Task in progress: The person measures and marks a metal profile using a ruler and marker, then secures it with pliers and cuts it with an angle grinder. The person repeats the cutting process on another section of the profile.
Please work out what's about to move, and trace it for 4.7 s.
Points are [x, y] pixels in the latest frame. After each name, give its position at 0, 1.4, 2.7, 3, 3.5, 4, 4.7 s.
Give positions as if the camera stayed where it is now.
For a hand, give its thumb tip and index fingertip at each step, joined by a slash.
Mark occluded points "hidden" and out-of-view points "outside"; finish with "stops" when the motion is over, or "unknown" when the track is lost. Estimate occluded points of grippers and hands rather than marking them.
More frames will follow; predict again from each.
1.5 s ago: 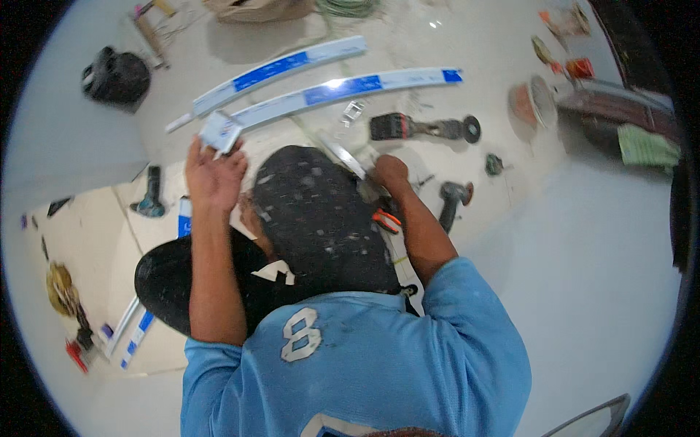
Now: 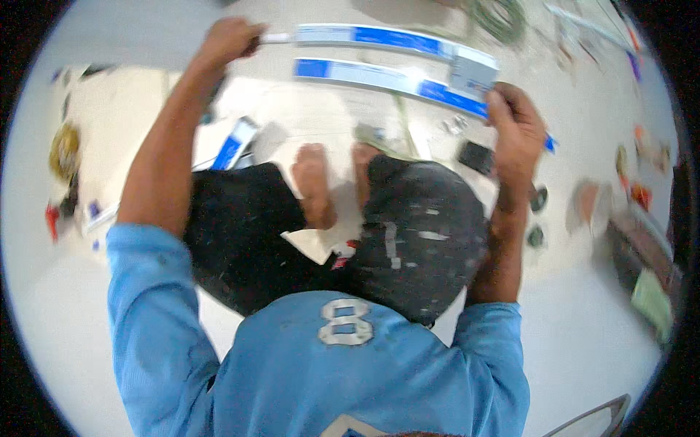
small metal profile piece: [472, 72] [437, 164] [381, 70] stops
orange-handled pliers: [439, 236] [439, 236] hidden [413, 152] [355, 100] [348, 98] [350, 92]
left hand: [271, 28]/[259, 45] [421, 172]/[420, 164] [362, 85]/[362, 89] [396, 157]/[400, 153] [360, 118]/[360, 117] [339, 121]/[333, 115] [348, 107]/[342, 103]
right hand: [489, 96]/[487, 89] [432, 171]/[428, 172] [418, 199]/[425, 194] [435, 146]/[424, 144] [353, 133]/[351, 129] [321, 127]/[318, 135] [344, 142]/[344, 141]

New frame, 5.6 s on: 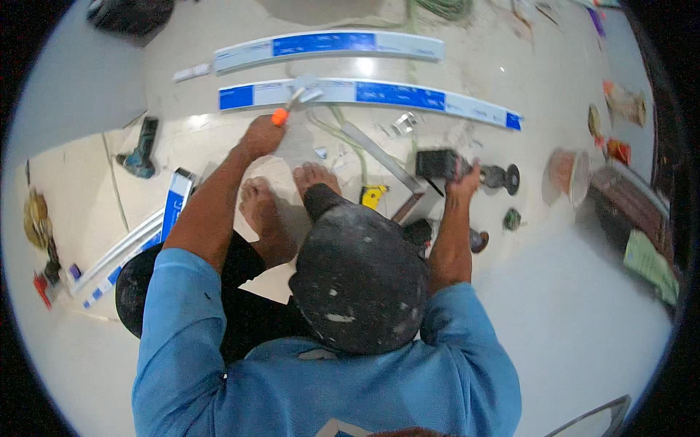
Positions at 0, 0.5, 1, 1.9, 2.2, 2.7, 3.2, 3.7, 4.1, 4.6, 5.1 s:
orange-handled pliers: [280, 116] [288, 116] [291, 113] stops
cordless angle grinder with black disc: [470, 172] [443, 144] [366, 140] [360, 136] [362, 135] [360, 134] [360, 134] [361, 132] [360, 131] [362, 128] [361, 124]
right hand: [479, 160]/[468, 153] [413, 169]/[418, 158] [368, 178]/[381, 156] [365, 172]/[377, 152] [365, 171]/[377, 150] [365, 171]/[376, 150] [363, 169]/[377, 148] [364, 167]/[380, 147] [365, 167]/[380, 146] stops

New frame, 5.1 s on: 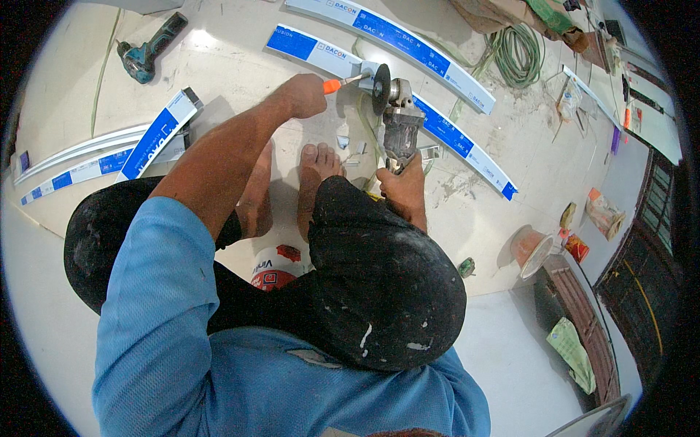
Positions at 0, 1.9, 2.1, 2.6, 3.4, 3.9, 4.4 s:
cordless angle grinder with black disc: [400, 138] [400, 128] [402, 129] [402, 122] [411, 147] stops
left hand: [315, 101]/[310, 99] [319, 104]/[312, 102] [319, 104]/[312, 101] [319, 100]/[314, 99] [316, 97]/[315, 77] stops
right hand: [380, 171]/[400, 159] [379, 163]/[400, 155] [379, 162]/[400, 154] [382, 156]/[401, 148] [392, 183]/[408, 159] stops

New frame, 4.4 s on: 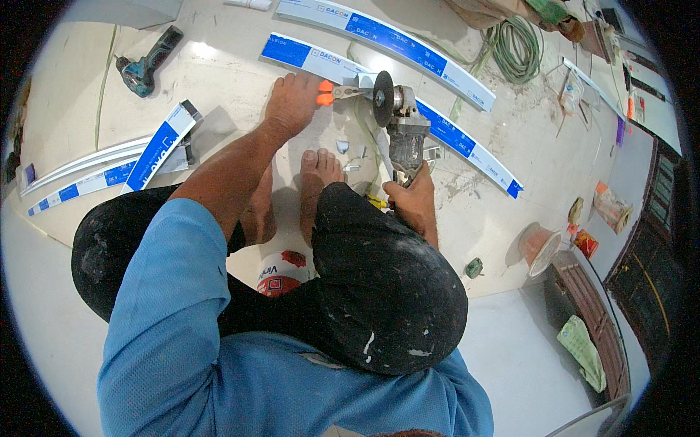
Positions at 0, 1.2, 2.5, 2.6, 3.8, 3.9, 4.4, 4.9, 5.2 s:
cordless angle grinder with black disc: [407, 147] [407, 142] [414, 133] [409, 129] [412, 129] [412, 129] [409, 131] [427, 141] [431, 142]
right hand: [390, 183]/[405, 163] [388, 178]/[408, 161] [392, 171]/[410, 155] [391, 171]/[409, 155] [391, 167]/[409, 152] [391, 169]/[408, 153] [388, 171]/[406, 156] [395, 173]/[411, 159] [400, 175]/[414, 159]

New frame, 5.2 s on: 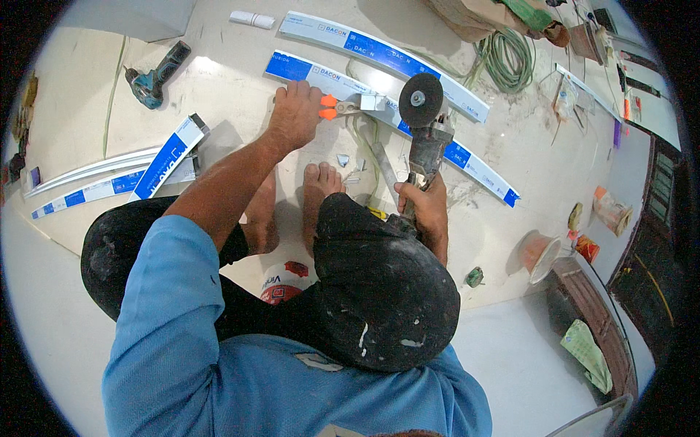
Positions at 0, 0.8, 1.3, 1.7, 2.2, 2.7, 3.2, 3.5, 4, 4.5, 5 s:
small metal profile piece: [373, 103] [368, 103] [370, 107] [367, 90] stops
orange-handled pliers: [330, 107] [330, 117] [331, 117] [325, 104] [304, 115] [317, 113] [312, 113] [321, 110] stops
cordless angle grinder with black disc: [427, 154] [416, 171] [416, 176] [404, 165] [409, 168] [410, 176] [411, 177] [413, 178] [407, 169] [405, 160] [405, 157]
left hand: [313, 116]/[314, 96] [319, 142]/[310, 117] [324, 131]/[316, 122] [313, 116]/[305, 111] [294, 135]/[293, 128] [307, 141]/[321, 118] [297, 133]/[310, 115] [307, 123]/[317, 110] [317, 122]/[306, 111] stops
right hand: [398, 186]/[411, 170] [390, 202]/[401, 186] [391, 206]/[402, 188] [381, 196]/[391, 177] [384, 200]/[393, 181] [384, 204]/[395, 185] [386, 203]/[397, 187] [389, 204]/[400, 188] [384, 199]/[404, 179] [389, 192]/[407, 172] [389, 190]/[406, 171]

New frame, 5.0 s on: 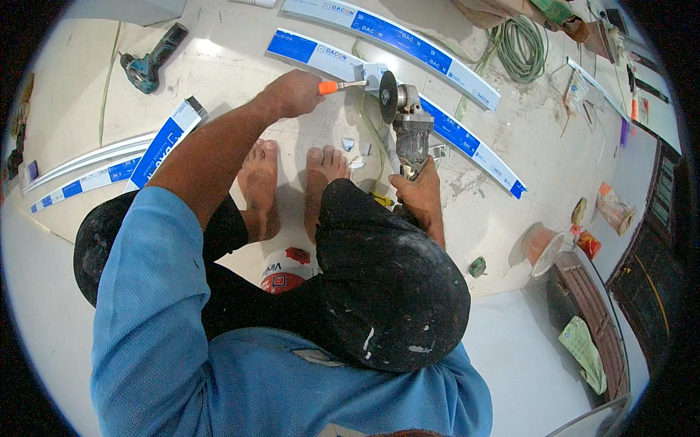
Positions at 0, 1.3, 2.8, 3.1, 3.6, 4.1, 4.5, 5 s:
cordless angle grinder with black disc: [412, 142] [414, 137] [416, 137] [417, 132] [416, 133] [416, 129] stops
right hand: [395, 176]/[413, 157] [396, 171]/[415, 154] [397, 171]/[415, 157] [398, 167]/[416, 153] [397, 169]/[416, 153] [398, 165]/[417, 151] stops

